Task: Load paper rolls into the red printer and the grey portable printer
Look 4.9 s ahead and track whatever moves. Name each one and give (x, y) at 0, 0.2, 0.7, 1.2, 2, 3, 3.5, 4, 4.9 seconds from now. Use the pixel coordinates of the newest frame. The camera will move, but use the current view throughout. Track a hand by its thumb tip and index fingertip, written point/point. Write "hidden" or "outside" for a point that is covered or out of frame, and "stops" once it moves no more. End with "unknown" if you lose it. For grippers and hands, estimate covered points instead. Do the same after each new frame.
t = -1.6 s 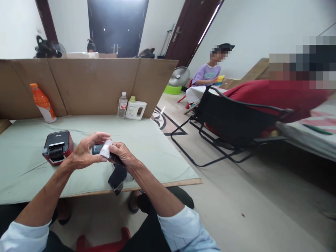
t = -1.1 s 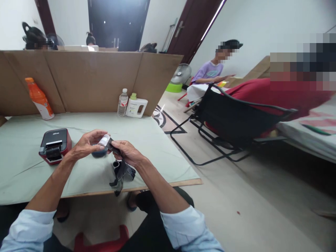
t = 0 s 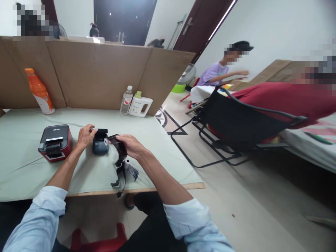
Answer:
white paper roll with wide black tail: (113, 143) (105, 137) (100, 137) (102, 138) (102, 141) (100, 143) (100, 142) (100, 137) (98, 170)
left hand: (96, 130)/(96, 127) (95, 131)/(96, 125) (97, 137)/(100, 133) (98, 137)/(102, 134) (95, 139)/(102, 138) (95, 131)/(96, 124) (93, 138)/(97, 132) unknown
right hand: (113, 137)/(112, 141) (105, 134)/(104, 135) (101, 135)/(101, 134) (103, 139)/(101, 137) (102, 144)/(101, 141) (103, 161)/(98, 158) (101, 143)/(100, 141) (102, 133)/(101, 131) (129, 164)/(125, 154)

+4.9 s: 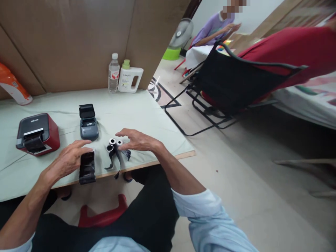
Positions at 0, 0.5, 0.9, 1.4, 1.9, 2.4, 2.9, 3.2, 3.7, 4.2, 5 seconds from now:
small black paper roll: (110, 150) (111, 149) (108, 149) (97, 141) (87, 127) (87, 128) (86, 129) (86, 131) (86, 134) hidden hidden
left hand: (83, 156)/(96, 151) (111, 147)/(111, 147) (108, 152)/(112, 148) (93, 142)/(94, 133) (79, 124)/(86, 122) (81, 124)/(89, 122) (80, 116)/(76, 105) (78, 124)/(82, 115) (84, 141)/(85, 125) stops
right hand: (119, 147)/(115, 137) (124, 145)/(121, 143) (122, 143)/(119, 135) (98, 140)/(96, 136) (88, 130)/(89, 120) (90, 130)/(90, 128) (88, 135)/(88, 133) (90, 138)/(88, 136) (91, 139)/(89, 138) (100, 132)/(93, 126) (101, 131)/(92, 124)

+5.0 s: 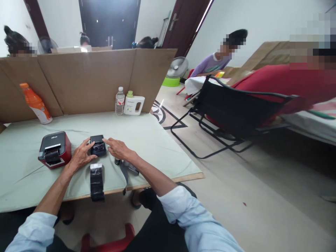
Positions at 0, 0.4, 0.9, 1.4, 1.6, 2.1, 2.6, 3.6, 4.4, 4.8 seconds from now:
grey portable printer: (98, 146) (98, 145) (98, 145) (98, 145) (98, 145) (99, 143) (110, 136) (128, 139) (127, 138) (126, 141)
left hand: (96, 156)/(95, 143) (97, 156)/(96, 144) (95, 155)/(94, 143) (95, 157)/(96, 138) (95, 157)/(98, 136) (96, 154)/(98, 131) (109, 148)/(109, 125) (104, 155)/(105, 145) (122, 146)/(124, 134) (99, 153)/(101, 144)
right hand: (110, 147)/(103, 141) (106, 148)/(102, 144) (108, 149)/(101, 143) (113, 145)/(107, 137) (125, 140)/(119, 133) (131, 139)/(127, 134) (136, 135)/(132, 130) (137, 137)/(132, 133) (133, 138)/(129, 133) (139, 139)/(136, 133)

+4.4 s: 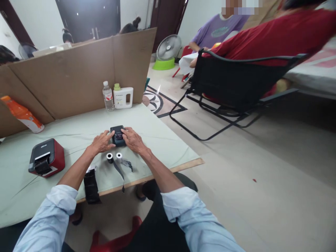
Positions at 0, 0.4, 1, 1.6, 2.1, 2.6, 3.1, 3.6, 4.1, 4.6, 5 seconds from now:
red printer with black lid: (47, 157) (47, 157) (47, 157) (46, 163) (57, 154) (85, 149) (85, 148) (86, 149) (83, 146) (84, 143) (84, 143)
black paper roll with dark tail: hidden hidden hidden hidden hidden hidden hidden (86, 152) (86, 152) (84, 149) (72, 137)
left hand: (114, 145)/(115, 132) (89, 157)/(90, 147) (70, 190)/(68, 179) (45, 179)/(43, 165) (57, 170)/(53, 154) (83, 162)/(80, 146) (78, 161)/(77, 152) (79, 160)/(78, 153) (78, 159)/(77, 153) (79, 155)/(81, 149) (79, 142)/(81, 137)
right hand: (124, 135)/(120, 130) (130, 135)/(126, 129) (132, 149)/(133, 140) (62, 165)/(59, 156) (69, 162)/(60, 155) (96, 155)/(87, 149) (96, 157)/(91, 140) (96, 156)/(92, 141) (97, 156)/(91, 140) (88, 144)/(84, 145) (61, 126)/(73, 132)

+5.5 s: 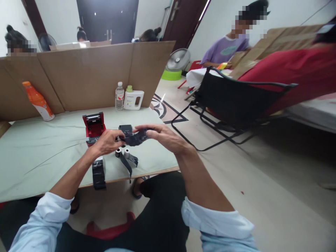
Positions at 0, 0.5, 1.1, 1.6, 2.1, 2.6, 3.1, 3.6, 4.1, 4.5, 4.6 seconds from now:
white paper roll with wide black tail: (98, 169) (98, 169) (98, 169) (98, 169) (98, 169) (99, 165) (98, 162) (97, 137) stops
black paper roll with long grey tail: (119, 153) (122, 151) (126, 150) (118, 153) (109, 156) stops
small white paper roll with short tail: (127, 152) (129, 150) (131, 148) (121, 151) (116, 153) (116, 153) (116, 153) hidden hidden hidden hidden
black paper roll with dark tail: (129, 139) (139, 153) (136, 150) (126, 153) (122, 153) stops
left hand: (123, 142)/(126, 142) (135, 151)/(137, 150) (126, 154)/(127, 148) (117, 155)/(118, 154) (95, 153)/(100, 152) (92, 163)/(99, 157) (90, 161)/(97, 155) (88, 134)/(95, 130) (91, 134)/(96, 130) stops
right hand: (142, 133)/(135, 131) (143, 153)/(140, 150) (133, 152)/(133, 152) (123, 154)/(124, 155) (125, 155)/(125, 154) (114, 158)/(110, 156) (103, 170)/(101, 157) (98, 146)/(97, 134) (99, 142)/(98, 137) stops

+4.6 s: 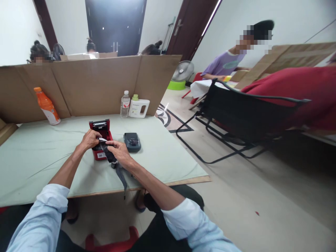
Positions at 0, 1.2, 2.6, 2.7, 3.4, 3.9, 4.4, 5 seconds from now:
white paper roll with wide black tail: (103, 143) (104, 144) (105, 152) (105, 152) (106, 152) (105, 153) (102, 153) (102, 152)
left hand: (97, 141)/(102, 138) (89, 135)/(93, 131) (94, 154)/(96, 142) (94, 154)/(96, 142) (96, 154)/(99, 143) (96, 154)/(99, 141) (95, 155)/(98, 141) (95, 155)/(94, 140)
right hand: (106, 148)/(104, 144) (106, 151)/(104, 147) (104, 159)/(100, 155) (104, 159)/(100, 155) (104, 159)/(100, 154) (104, 152)/(103, 142) (105, 153)/(106, 140) (107, 154)/(105, 148)

